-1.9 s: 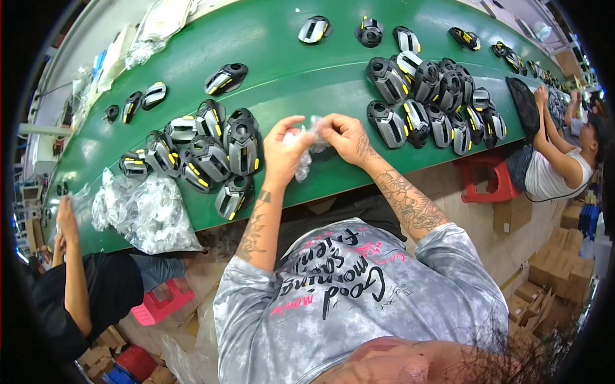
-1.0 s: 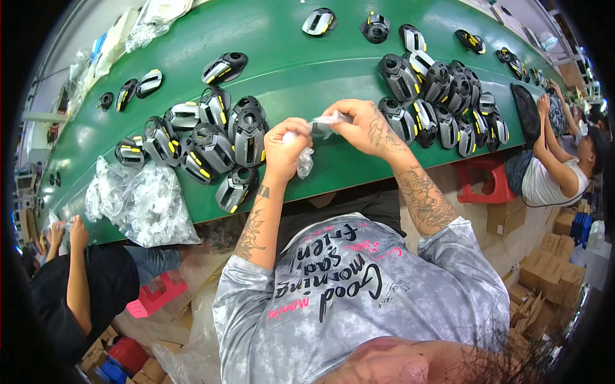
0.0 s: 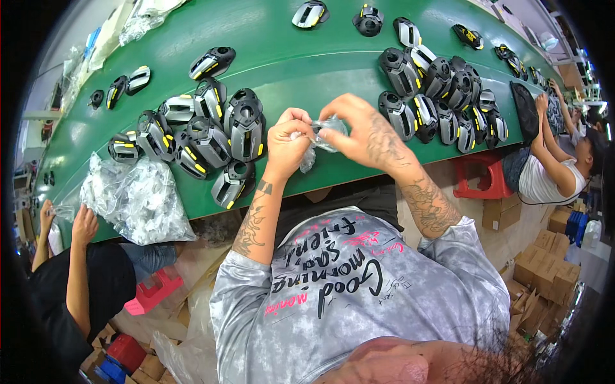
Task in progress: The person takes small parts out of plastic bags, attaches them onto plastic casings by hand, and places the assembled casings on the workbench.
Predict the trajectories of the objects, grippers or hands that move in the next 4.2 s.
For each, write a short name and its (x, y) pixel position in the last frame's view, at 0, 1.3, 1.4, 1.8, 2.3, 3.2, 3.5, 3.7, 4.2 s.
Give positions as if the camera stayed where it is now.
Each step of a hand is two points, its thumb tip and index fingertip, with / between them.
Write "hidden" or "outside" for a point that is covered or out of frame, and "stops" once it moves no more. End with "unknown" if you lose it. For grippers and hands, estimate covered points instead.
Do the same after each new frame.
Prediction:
small clear plastic bag: (321, 137) (322, 152) (323, 154) (329, 149) (327, 148) (326, 145) (276, 128) (243, 67) (253, 48)
small black plastic part: hidden hidden hidden hidden hidden (346, 127) (339, 102) (321, 110) (306, 122)
black and grey plastic casing: (309, 14) (309, 14) (309, 14) (309, 14) (309, 14) (309, 14) (309, 14) (309, 14) (267, 6)
left hand: (311, 136)/(312, 137) (316, 131)/(317, 128) (316, 127)/(317, 124) (325, 128)/(319, 126) (316, 123)/(313, 125) (327, 156)/(328, 151) (255, 119)/(249, 128) (240, 40)/(243, 32) (285, 17)/(256, 16)
right hand: (331, 128)/(328, 118) (337, 148)/(343, 146) (338, 144)/(344, 141) (344, 141)/(347, 136) (340, 146)/(346, 137) (360, 117)/(355, 118) (357, 94)/(350, 103) (333, 103)/(333, 108) (322, 119)/(323, 98)

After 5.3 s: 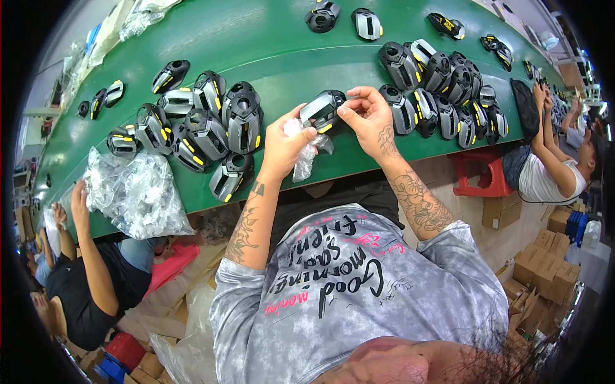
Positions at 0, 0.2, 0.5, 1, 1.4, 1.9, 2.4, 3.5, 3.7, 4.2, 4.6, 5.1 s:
small clear plastic bag: (307, 154) (307, 155) (310, 154) (315, 155) (313, 154) (319, 131) hidden hidden hidden hidden hidden hidden
small clear plastic bag: hidden hidden hidden hidden hidden hidden hidden (127, 228) (126, 229) (338, 114) (319, 116) (328, 122)
black and grey plastic casing: (323, 110) (320, 112) (322, 110) (325, 110) (325, 111) (335, 115) (215, 41) (201, 43) stops
left hand: (316, 130)/(307, 106) (314, 129)/(308, 105) (314, 129)/(309, 108) (315, 125)/(305, 110) (310, 123)/(305, 110) (328, 134)/(314, 101) (226, 54)/(214, 42) (111, 217)/(111, 214) (106, 223)/(104, 220) (339, 116)/(336, 113) (321, 127)/(326, 131) (330, 127)/(331, 132)
right hand: (339, 109)/(346, 95) (338, 106)/(344, 89) (339, 112)/(341, 92) (326, 120)/(341, 81) (329, 122)/(331, 90) (342, 104)/(339, 84) (342, 103)/(341, 99) (338, 115)/(336, 113) (341, 117)/(339, 114) (345, 114)/(345, 124) (334, 119)/(342, 133) (348, 105)/(350, 100)

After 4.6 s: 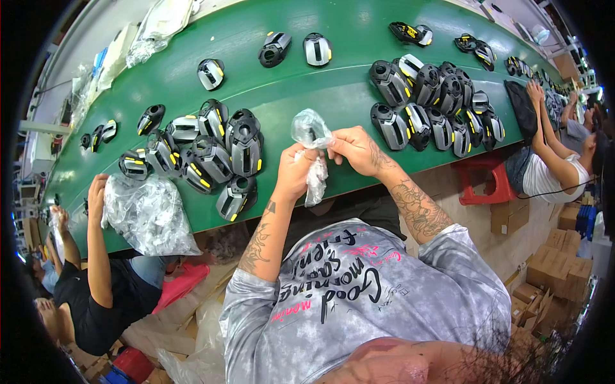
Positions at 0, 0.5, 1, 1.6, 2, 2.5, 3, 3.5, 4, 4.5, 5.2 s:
small clear plastic bag: (313, 139) (322, 144) (333, 158) (321, 162) (324, 160) (293, 128) (261, 98) (233, 72) (302, 179) (309, 174) (311, 175)
small black plastic part: hidden hidden hidden hidden (332, 127) (321, 115) (320, 106) (319, 107) (327, 95) (336, 104) (319, 113)
black and grey plastic casing: (275, 49) (275, 49) (275, 49) (275, 49) (275, 49) (275, 49) (256, 53) (263, 52) (307, 139) (317, 136) (317, 138)
left hand: (316, 149)/(322, 152) (324, 149)/(326, 153) (323, 150)/(323, 156) (315, 151)/(309, 153) (321, 153)/(318, 133) (261, 67)/(251, 72) (268, 45)/(248, 38) (252, 32)/(249, 38) (286, 142)/(284, 129) (304, 142)/(304, 129) (313, 148)/(313, 145)
right hand: (327, 141)/(336, 154) (338, 128)/(340, 122) (347, 138)/(354, 137) (339, 143)/(337, 140) (342, 119)/(337, 116) (336, 109)/(330, 100) (323, 117)/(324, 108) (323, 116)/(325, 108) (330, 109)/(334, 107) (350, 107)/(349, 108) (336, 110)/(336, 117)

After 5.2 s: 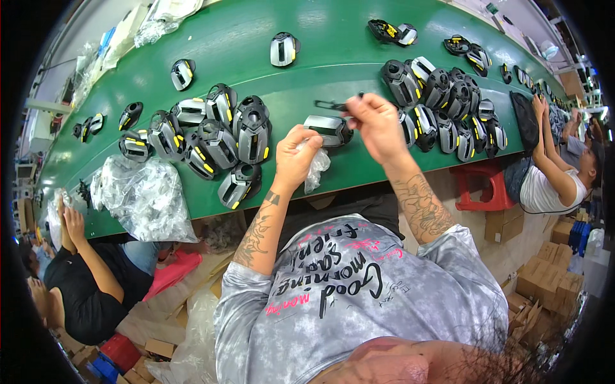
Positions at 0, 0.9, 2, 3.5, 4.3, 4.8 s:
small black plastic part: (332, 106) (328, 129) hidden hidden hidden hidden
black and grey plastic casing: (328, 131) (330, 124) (335, 130) (185, 72) stops
left hand: (322, 141)/(322, 138) (319, 137)/(319, 123) (315, 133)/(314, 123) (117, 206)/(111, 207) (129, 180)/(128, 187) (132, 180)/(125, 180)
right hand: (350, 104)/(349, 111) (340, 126)/(347, 128) (340, 134)/(340, 113) (342, 121)/(346, 123) (338, 127)/(341, 128) (336, 132)/(339, 132)

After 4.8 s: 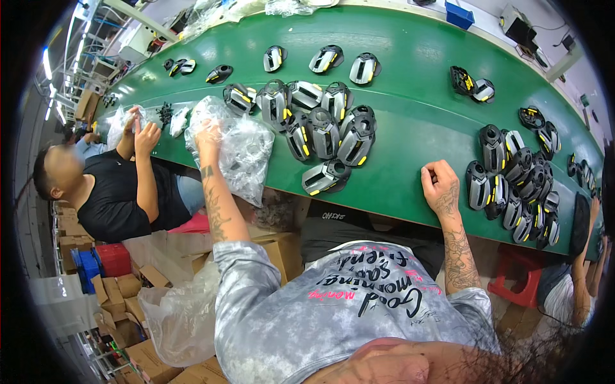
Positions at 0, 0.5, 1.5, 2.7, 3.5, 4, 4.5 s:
small clear plastic bag: hidden (205, 149) (210, 139) (424, 173) (425, 185) stops
left hand: (222, 125)/(215, 122) (208, 142)/(194, 139) (203, 140)/(204, 140) (417, 178)/(417, 172) (420, 189)/(422, 175) (425, 186)/(423, 177) (421, 184)/(414, 188)
right hand: (426, 170)/(429, 171) (426, 169)/(429, 170) (426, 177)/(429, 177) (465, 154)/(459, 165) (455, 170)/(456, 166) (437, 184)/(439, 179) (448, 178)/(449, 178)

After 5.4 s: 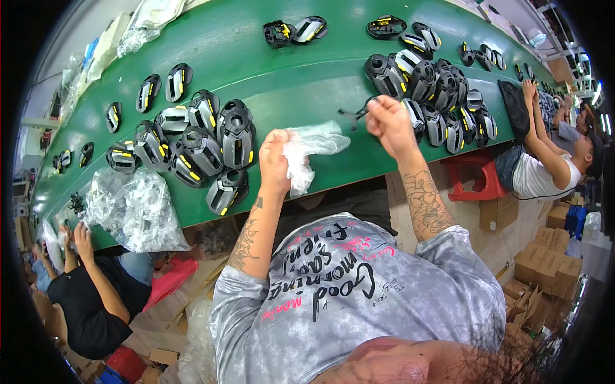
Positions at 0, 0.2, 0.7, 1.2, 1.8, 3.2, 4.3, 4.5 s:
small clear plastic bag: (311, 147) (315, 158) (233, 186) (169, 106) (287, 195) (299, 175) (301, 175) (311, 170)
small black plastic part: (356, 114) (364, 103) (322, 110) (311, 112) (317, 107) (313, 125) hidden hidden
black and grey plastic casing: (179, 83) (179, 83) (179, 83) (168, 83) (316, 136) (305, 130) (315, 129) (317, 131)
left hand: (288, 133)/(291, 144) (303, 148)/(292, 151) (253, 178)/(243, 167) (185, 79)/(163, 85) (319, 170)/(298, 139) (305, 144)/(302, 127) (311, 150)/(299, 119) (316, 152)/(304, 118)
right hand: (368, 104)/(370, 109) (355, 102)/(361, 102) (327, 116)/(329, 98) (321, 114)/(319, 108) (326, 110)/(330, 92) (325, 135)/(320, 109) (324, 132)/(323, 106) (329, 119)/(327, 101)

